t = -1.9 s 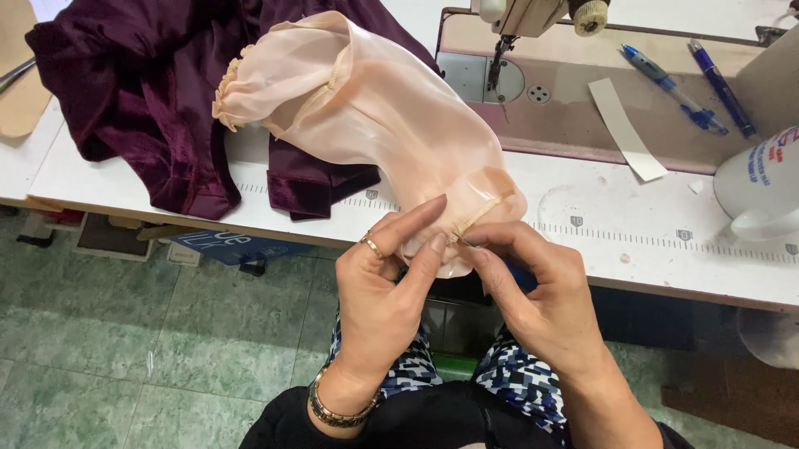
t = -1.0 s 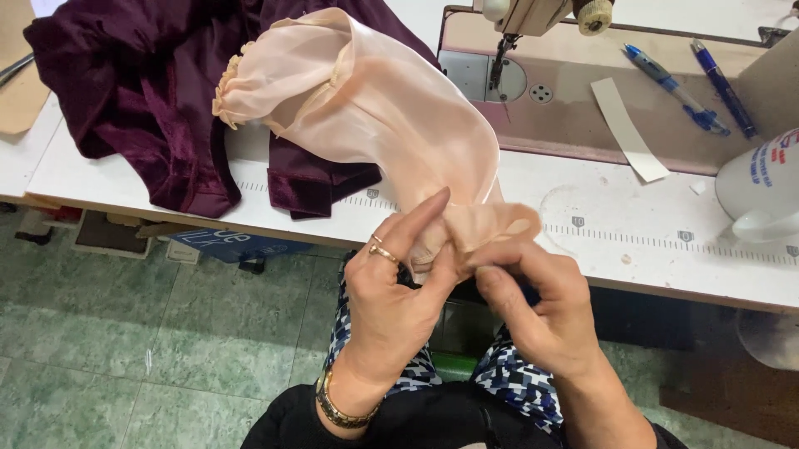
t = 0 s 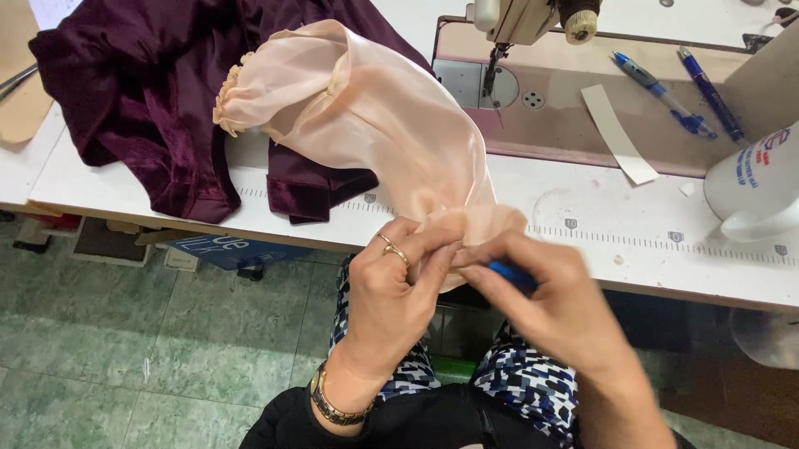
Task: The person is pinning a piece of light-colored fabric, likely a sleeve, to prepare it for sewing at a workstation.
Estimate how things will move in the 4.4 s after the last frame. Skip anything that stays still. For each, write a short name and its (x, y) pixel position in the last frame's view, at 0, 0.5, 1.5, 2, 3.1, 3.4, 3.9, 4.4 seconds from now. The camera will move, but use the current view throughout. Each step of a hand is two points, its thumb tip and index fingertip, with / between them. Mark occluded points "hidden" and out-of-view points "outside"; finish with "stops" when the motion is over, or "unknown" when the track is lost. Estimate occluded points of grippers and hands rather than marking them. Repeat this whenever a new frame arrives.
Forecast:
sheer peach fabric sleeve: (382, 130) (382, 130) (384, 132) (379, 130) (377, 143) (382, 147) (407, 147) (411, 142)
blue seam ripper: (502, 271) (508, 259) (512, 254) (511, 260) (550, 233) (580, 252) (636, 267) (711, 276)
left hand: (450, 247)/(455, 235) (452, 245)/(454, 239) (458, 255)/(450, 246) (452, 254)/(449, 243) (437, 250)/(433, 244) (452, 263)/(438, 250) (559, 245)/(548, 223) (555, 211)/(521, 246)
right hand: (471, 270)/(474, 269) (476, 250)/(464, 230) (467, 253)/(464, 257) (471, 262)/(474, 278) (481, 250)/(501, 250) (505, 254)/(500, 248) (572, 251)/(559, 239) (616, 250)/(622, 246)

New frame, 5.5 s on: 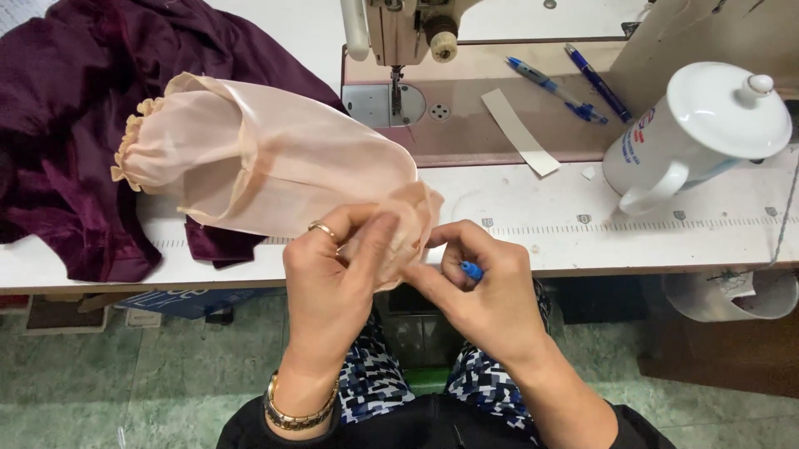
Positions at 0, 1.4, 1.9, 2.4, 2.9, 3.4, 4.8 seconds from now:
blue seam ripper: (472, 269) (463, 268) (473, 249) (482, 229) (542, 211) (461, 255) (448, 269)
left hand: (387, 216)/(394, 218) (393, 236)/(396, 260) (389, 239)/(392, 263) (394, 239)/(383, 240) (267, 237)/(268, 238) (355, 241)/(361, 220) (388, 230)/(391, 273)
right hand: (411, 268)/(425, 252) (429, 254)/(419, 221) (445, 217)/(432, 216) (442, 227)/(450, 231) (506, 195)/(506, 197) (429, 248)/(413, 230) (424, 270)/(407, 233)

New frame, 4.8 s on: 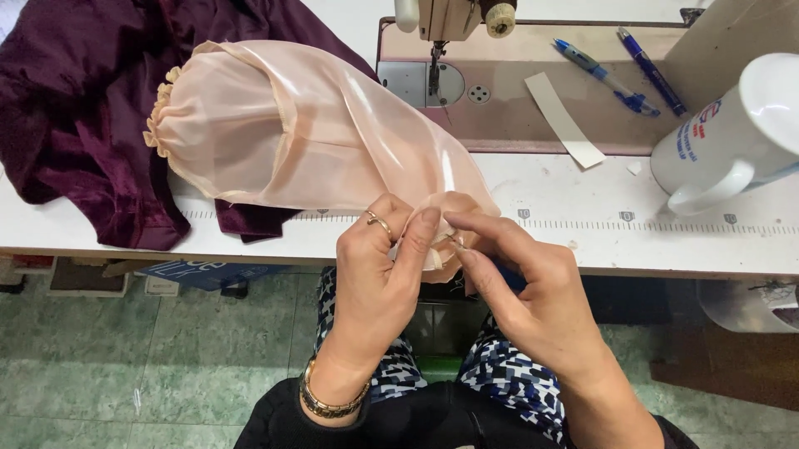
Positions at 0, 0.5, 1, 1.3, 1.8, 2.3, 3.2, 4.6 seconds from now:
sheer peach fabric sleeve: (335, 137) (333, 136) (332, 137) (333, 137) (332, 136) (330, 135) (329, 136) (358, 145)
blue seam ripper: (489, 258) (494, 263) (499, 267) (502, 270) (498, 270) (496, 270) (498, 250) (548, 184)
left hand: (430, 213)/(427, 258) (430, 214)/(423, 257) (421, 213)/(401, 262) (423, 214)/(403, 263) (425, 216)/(404, 263) (424, 216)/(405, 262) (439, 221)/(423, 262) (469, 262)/(465, 264)
right hand: (463, 258)/(448, 218) (473, 241)/(455, 222) (476, 247)/(462, 219) (463, 259)/(455, 218) (460, 256)/(453, 219) (457, 259)/(449, 219) (464, 234)/(473, 237) (517, 175)/(509, 180)

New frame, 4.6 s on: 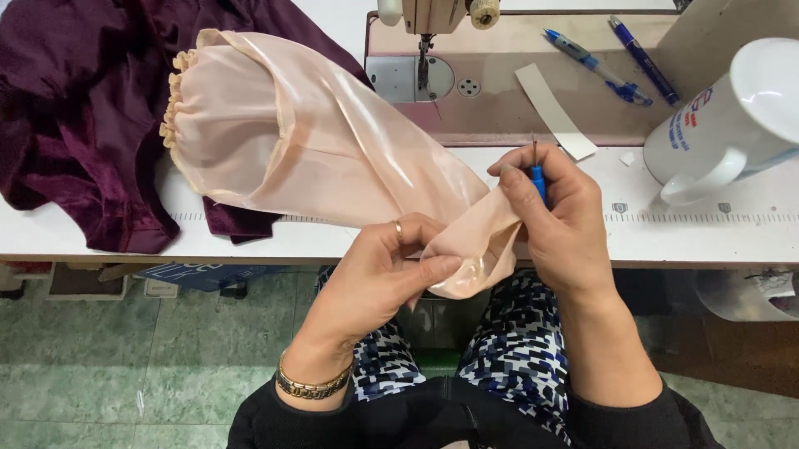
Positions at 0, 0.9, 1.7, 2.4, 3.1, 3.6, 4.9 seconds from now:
sheer peach fabric sleeve: (343, 143) (341, 138) (335, 138) (334, 138) (335, 139) (321, 145) (340, 135)
blue seam ripper: (537, 178) (531, 272) (509, 251) (520, 248) (512, 244) (621, 194) (478, 255)
left hand: (458, 260)/(455, 261) (444, 234)/(450, 194) (441, 231)/(446, 204) (444, 239)/(441, 202) (436, 235)/(444, 208) (328, 209)/(322, 172) (436, 224)/(415, 246)
right hand: (505, 171)/(498, 176) (483, 240)/(476, 226) (448, 245)/(455, 233) (459, 253)/(462, 234) (476, 230)/(480, 237) (579, 181)/(582, 182) (455, 252)/(443, 201)

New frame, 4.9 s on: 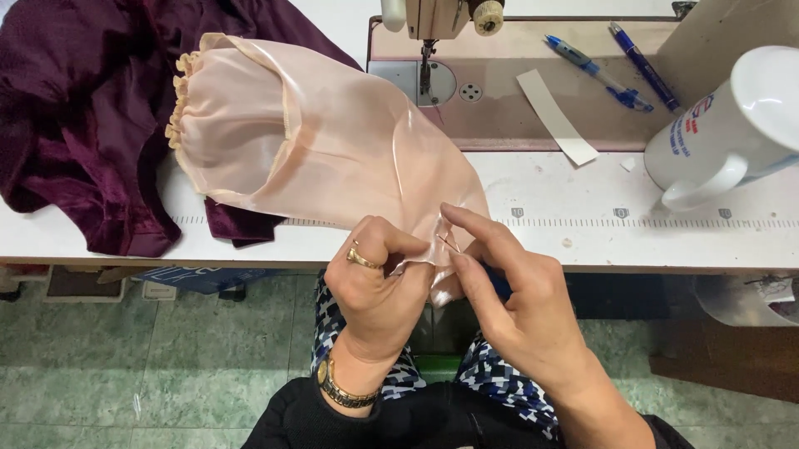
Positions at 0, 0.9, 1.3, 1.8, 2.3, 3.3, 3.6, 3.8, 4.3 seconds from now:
blue seam ripper: (481, 264) (483, 260) (503, 247) (528, 245) (508, 237) (507, 265) (554, 226) (544, 244) (542, 211)
left hand: (439, 233)/(418, 255) (430, 235)/(407, 249) (437, 248)/(413, 259) (394, 238)/(381, 237) (422, 254)/(442, 224) (431, 209)/(415, 220) (430, 238)/(428, 236) (432, 246)/(433, 222) (437, 233)/(438, 280)
right hand: (458, 261)/(446, 210) (434, 261)/(431, 220) (445, 249)/(451, 248) (474, 240)/(481, 246) (479, 231)/(480, 237) (463, 238)/(460, 233) (525, 218)/(516, 222) (506, 258)/(495, 238) (496, 206)/(508, 225)

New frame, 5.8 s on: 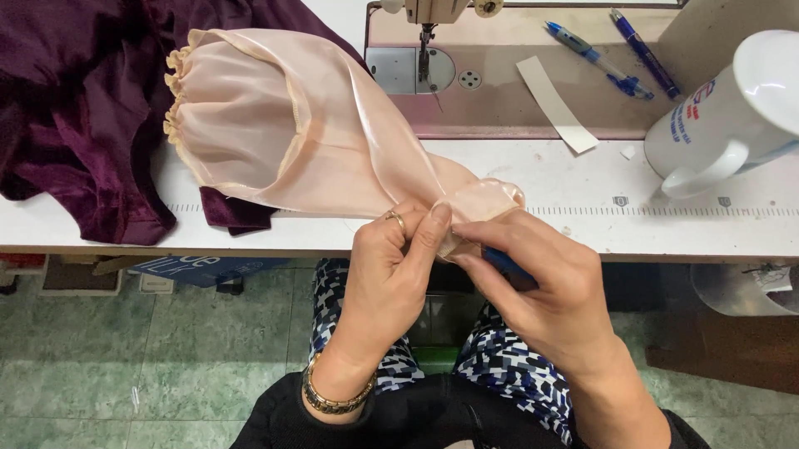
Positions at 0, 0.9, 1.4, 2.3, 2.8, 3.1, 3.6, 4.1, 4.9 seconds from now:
sheer peach fabric sleeve: (331, 137) (329, 136) (329, 134) (331, 133) (329, 133) (330, 134) (330, 134) (315, 135) (332, 138)
blue seam ripper: (499, 261) (472, 255) (511, 269) hidden hidden hidden (544, 248) (574, 191) (548, 205)
left hand: (445, 211)/(445, 263) (445, 210)/(438, 263) (439, 208)/(415, 265) (431, 205)/(408, 260) (428, 205)/(434, 259) (435, 207)/(447, 260) (449, 223)/(443, 249) (345, 184)/(371, 197) (431, 211)/(416, 187)
right hand: (460, 255)/(459, 233) (460, 247)/(461, 237) (473, 249)/(476, 239) (451, 258)/(440, 217) (467, 261)/(443, 240) (461, 255)/(439, 238) (490, 240)/(497, 235) (544, 188)/(546, 182) (515, 194)/(521, 204)

